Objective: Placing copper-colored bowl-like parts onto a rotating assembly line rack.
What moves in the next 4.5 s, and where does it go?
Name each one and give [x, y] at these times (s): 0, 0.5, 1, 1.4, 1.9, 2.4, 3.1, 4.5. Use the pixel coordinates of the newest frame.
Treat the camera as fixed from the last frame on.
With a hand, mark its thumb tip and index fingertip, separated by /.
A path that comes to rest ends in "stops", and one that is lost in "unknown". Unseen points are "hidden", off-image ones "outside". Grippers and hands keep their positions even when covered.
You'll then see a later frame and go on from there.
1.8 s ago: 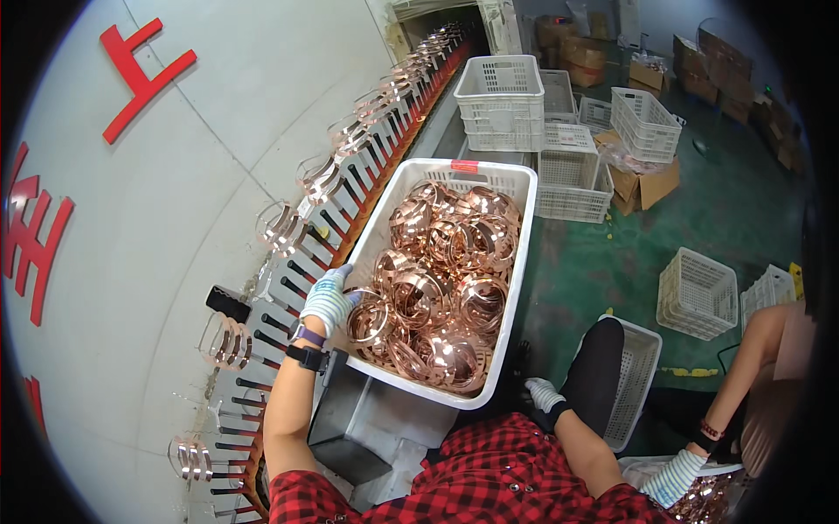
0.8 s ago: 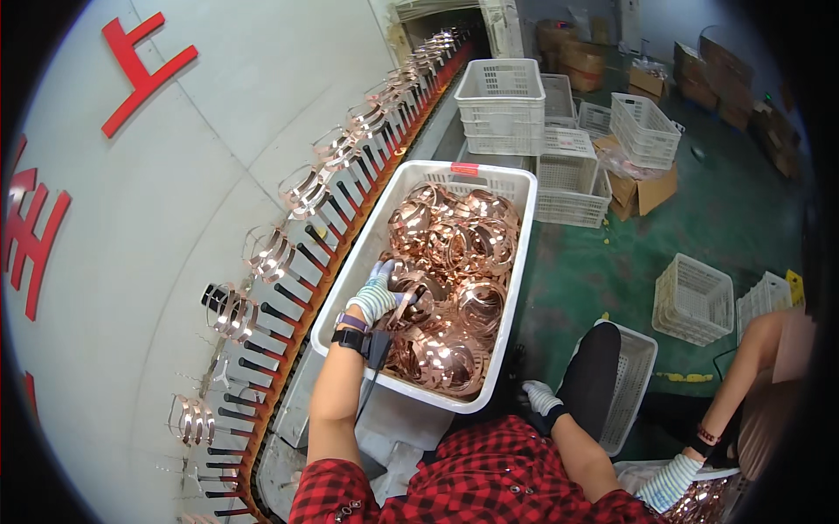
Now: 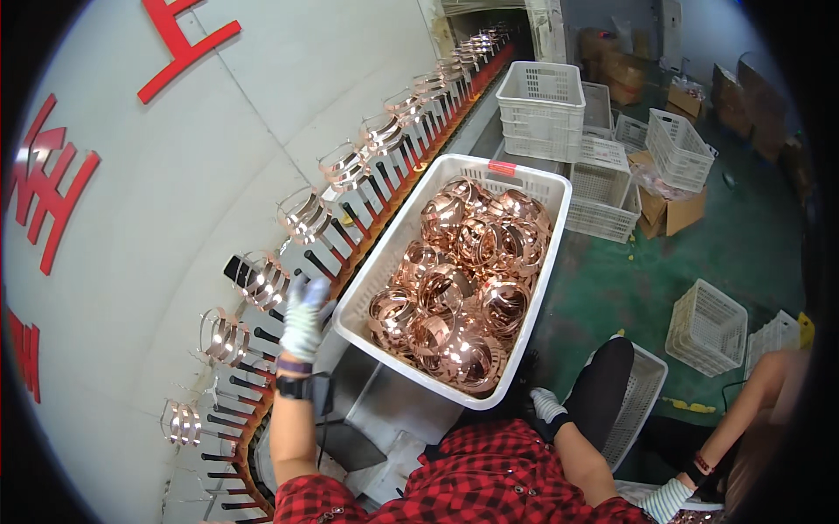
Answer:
bunch of copper rings: [262, 280] [232, 320] [266, 239] [269, 263] [312, 198] [289, 234] [311, 180] [342, 182]
left hand: [318, 284]/[309, 275] [212, 312]/[227, 307] [248, 238]/[241, 224] [254, 253]/[266, 252] [293, 199]/[292, 187] [282, 227]/[287, 222] [339, 178]/[352, 179] [309, 183]/[311, 177]

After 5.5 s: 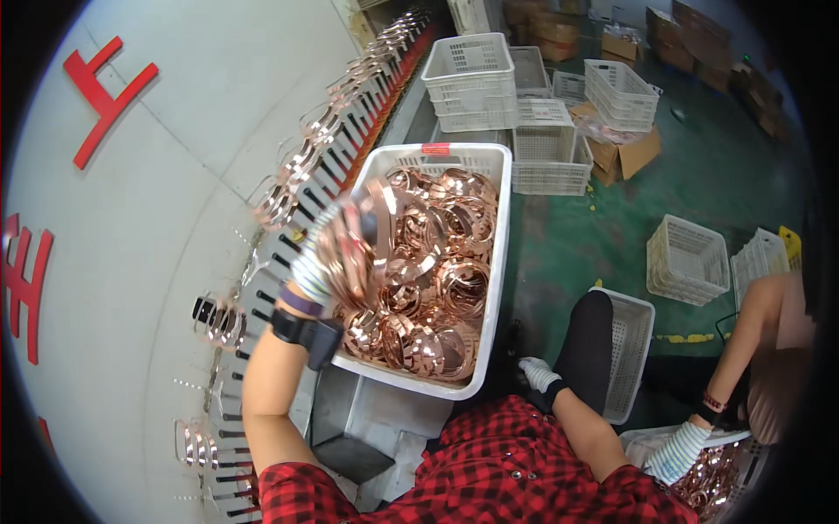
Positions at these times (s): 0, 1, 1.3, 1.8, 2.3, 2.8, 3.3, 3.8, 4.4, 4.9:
bunch of copper rings: [359, 249] [443, 264] stops
bunch of copper rings: hidden hidden hidden [230, 329] [230, 329] [217, 289] [246, 257] [282, 215] [281, 215] [293, 185]
left hand: [367, 252]/[362, 214] [427, 282]/[418, 255] [459, 320]/[464, 279] [463, 302]/[469, 267] [279, 294]/[282, 293] [215, 295]/[201, 287] [241, 246]/[249, 250] [260, 207]/[257, 192] [268, 207]/[280, 208] [273, 182]/[267, 164]
right hand: [520, 362]/[516, 361] [522, 364]/[519, 363] [520, 361]/[517, 360] [516, 352]/[513, 351] [509, 339]/[506, 339] [508, 339]/[504, 341] [511, 337]/[507, 339] [506, 338]/[504, 341] stops

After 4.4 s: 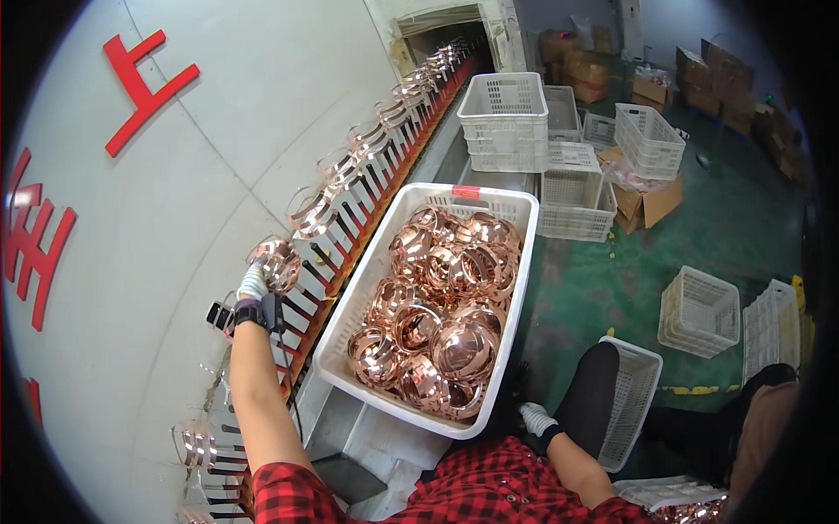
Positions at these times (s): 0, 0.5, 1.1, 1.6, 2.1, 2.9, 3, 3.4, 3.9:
bunch of copper rings: [274, 265] [288, 239] [296, 230] [355, 278] [472, 348] stops
left hand: [260, 252]/[275, 253] [265, 231]/[259, 208] [282, 220]/[293, 219] [327, 267]/[332, 236] [431, 390]/[418, 336] [449, 389]/[446, 358] [447, 380]/[443, 352] [454, 362]/[445, 332] [456, 345]/[446, 319]
right hand: [518, 407]/[513, 407] [515, 406]/[511, 410] [519, 411]/[516, 411] [517, 405]/[512, 406] [518, 406]/[514, 405] [514, 394]/[509, 394] [512, 391]/[508, 391] [507, 385]/[504, 386] [506, 377]/[504, 379]

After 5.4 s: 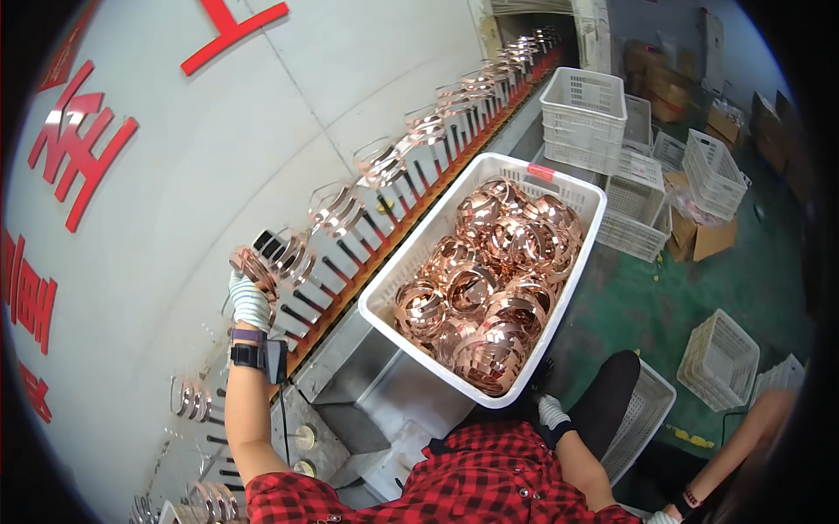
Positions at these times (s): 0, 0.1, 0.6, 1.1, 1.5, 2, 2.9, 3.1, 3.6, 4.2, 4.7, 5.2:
bunch of copper rings: [256, 271] [280, 264] [297, 226] [319, 210] [372, 164] [374, 160] [397, 127] [376, 147] [447, 193] [446, 294] [450, 307] [450, 315]
left hand: [254, 263]/[255, 255] [266, 254]/[276, 251] [280, 213]/[273, 187] [320, 191]/[326, 190] [362, 144]/[361, 126] [370, 135]/[382, 144] [392, 111]/[415, 118] [380, 129]/[390, 132] [443, 159]/[443, 143] [443, 269]/[450, 237] [468, 307]/[464, 263] [468, 329]/[473, 305]
right hand: [535, 395]/[532, 396] [537, 393]/[534, 394] [547, 389]/[544, 390] stops

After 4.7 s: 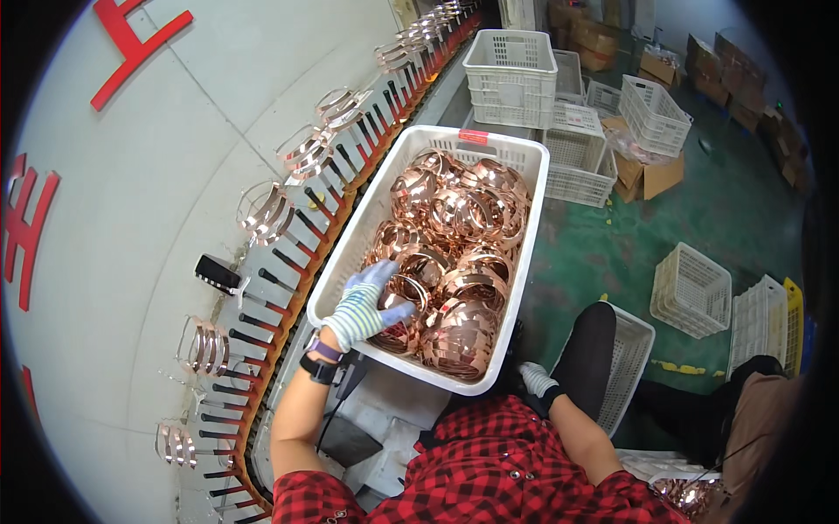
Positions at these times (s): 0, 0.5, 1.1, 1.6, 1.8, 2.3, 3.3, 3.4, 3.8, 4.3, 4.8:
bunch of copper rings: hidden hidden hidden hidden hidden hidden hidden hidden hidden [182, 449] [189, 360]
left hand: [409, 316]/[396, 271] [415, 335]/[415, 311] [391, 297]/[376, 276] [400, 369]/[393, 360] [397, 360]/[389, 347] [401, 353]/[395, 339] [394, 339]/[394, 321] [390, 341]/[387, 321] [213, 432]/[219, 424] [163, 437]/[156, 438] [184, 341]/[190, 336]

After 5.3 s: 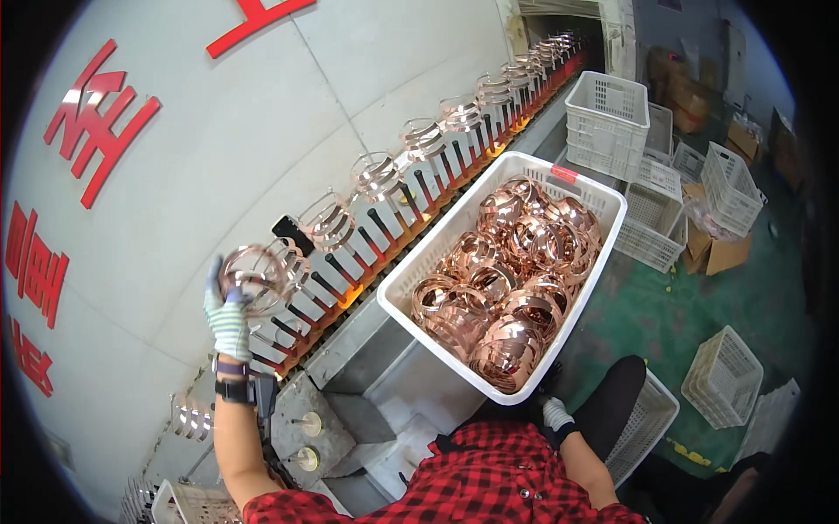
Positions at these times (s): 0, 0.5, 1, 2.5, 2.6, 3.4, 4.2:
bunch of copper rings: [254, 279] [274, 259] [352, 187] [399, 169] [414, 163] [403, 143] [470, 277]
left hand: [235, 286]/[221, 259] [260, 255]/[268, 251] [335, 182]/[344, 179] [378, 153]/[365, 134] [387, 144]/[376, 120] [409, 145]/[409, 143] [430, 256]/[432, 233]

